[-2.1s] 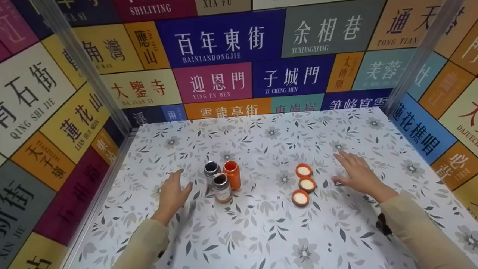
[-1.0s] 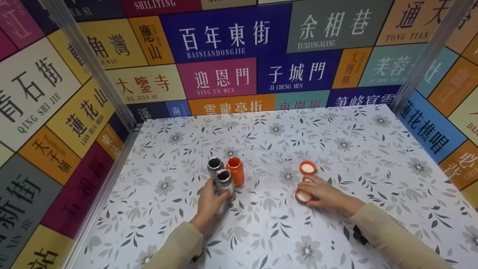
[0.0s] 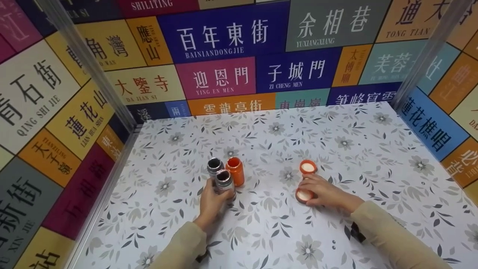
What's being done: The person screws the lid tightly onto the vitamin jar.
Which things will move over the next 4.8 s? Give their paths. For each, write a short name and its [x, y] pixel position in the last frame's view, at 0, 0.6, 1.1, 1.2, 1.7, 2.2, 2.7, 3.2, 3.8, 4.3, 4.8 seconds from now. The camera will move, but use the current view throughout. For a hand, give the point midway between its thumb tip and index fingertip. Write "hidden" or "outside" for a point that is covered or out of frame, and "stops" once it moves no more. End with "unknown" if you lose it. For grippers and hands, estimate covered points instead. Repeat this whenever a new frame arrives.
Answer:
silver vitamin jar with white label: [225, 185] [225, 186] [230, 188] [232, 188] [242, 191] [256, 192] [268, 192] stops
gray lid with orange inside: [304, 194] [307, 193] [308, 189] [308, 188] [303, 184] [293, 186] [287, 184] [286, 182] [283, 179] [283, 177] [280, 176]
left hand: [230, 181] [231, 182] [237, 184] [238, 185] [248, 188] [261, 189] [273, 190] stops
right hand: [307, 192] [308, 190] [308, 186] [308, 185] [304, 182] [294, 182] [288, 180] [287, 177] [285, 173] [287, 175] [283, 175]

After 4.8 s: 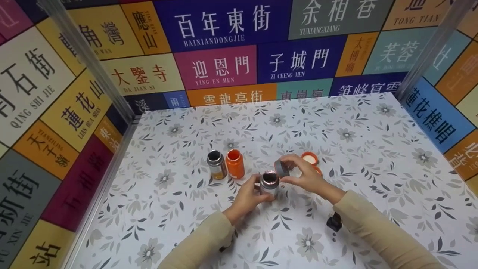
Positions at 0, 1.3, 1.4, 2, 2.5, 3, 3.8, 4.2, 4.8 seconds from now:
gray lid with orange inside: [282, 169] [271, 178] stops
right hand: [285, 168] [274, 177] [274, 177] [273, 178] [272, 174] [278, 172] stops

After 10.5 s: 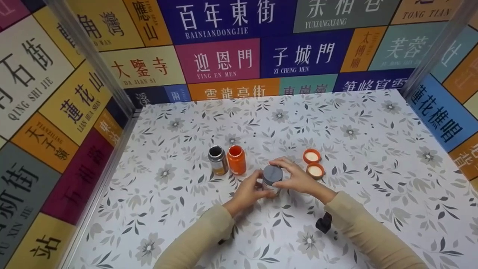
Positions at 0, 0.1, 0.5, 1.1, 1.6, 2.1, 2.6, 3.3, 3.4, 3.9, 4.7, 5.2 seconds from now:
silver vitamin jar with white label: [270, 189] [270, 189] [270, 190] [271, 189] [259, 186] [239, 185] [233, 181] [231, 178] stops
gray lid with orange inside: [273, 175] [272, 175] [273, 176] [273, 175] [259, 173] [237, 172] [231, 168] stops
silver vitamin jar with yellow label: [218, 161] [218, 161] [218, 161] [218, 161] [218, 161] [218, 161] [218, 161] [218, 161] [218, 161] [216, 157] [215, 159] [210, 169]
left hand: [277, 180] [276, 180] [276, 181] [277, 181] [264, 178] [243, 177] [238, 174] [227, 173] [222, 169] [220, 155] [223, 157] [216, 165]
right hand: [276, 170] [275, 171] [275, 171] [276, 171] [287, 168] [291, 168] [291, 168] [315, 152] [319, 150] [323, 150] stops

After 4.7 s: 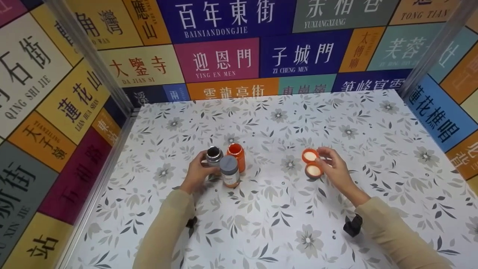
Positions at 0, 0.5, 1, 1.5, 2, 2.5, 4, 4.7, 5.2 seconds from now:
silver vitamin jar with yellow label: [214, 158] [209, 169] [215, 182] [235, 187] [259, 182] [274, 174] stops
gray lid with orange inside: [313, 171] [313, 171] [313, 171] [313, 171] [313, 171] [314, 171] [301, 164] [287, 160] [278, 165]
left hand: [221, 157] [215, 164] [221, 177] [242, 183] [264, 178] [277, 169] [281, 170] stops
right hand: [321, 151] [322, 153] [322, 154] [323, 156] [324, 157] [320, 165] [303, 162] [288, 158] [278, 164]

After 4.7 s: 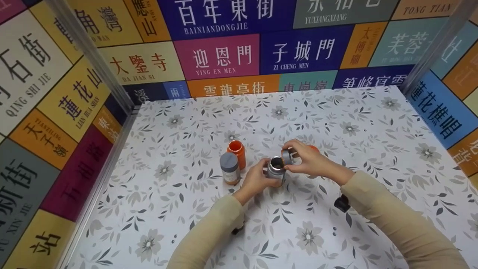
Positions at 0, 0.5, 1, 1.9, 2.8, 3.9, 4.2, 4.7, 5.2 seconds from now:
gray lid with orange inside: [288, 157] [278, 162] stops
right hand: [288, 155] [278, 161] [276, 162] [281, 157] stops

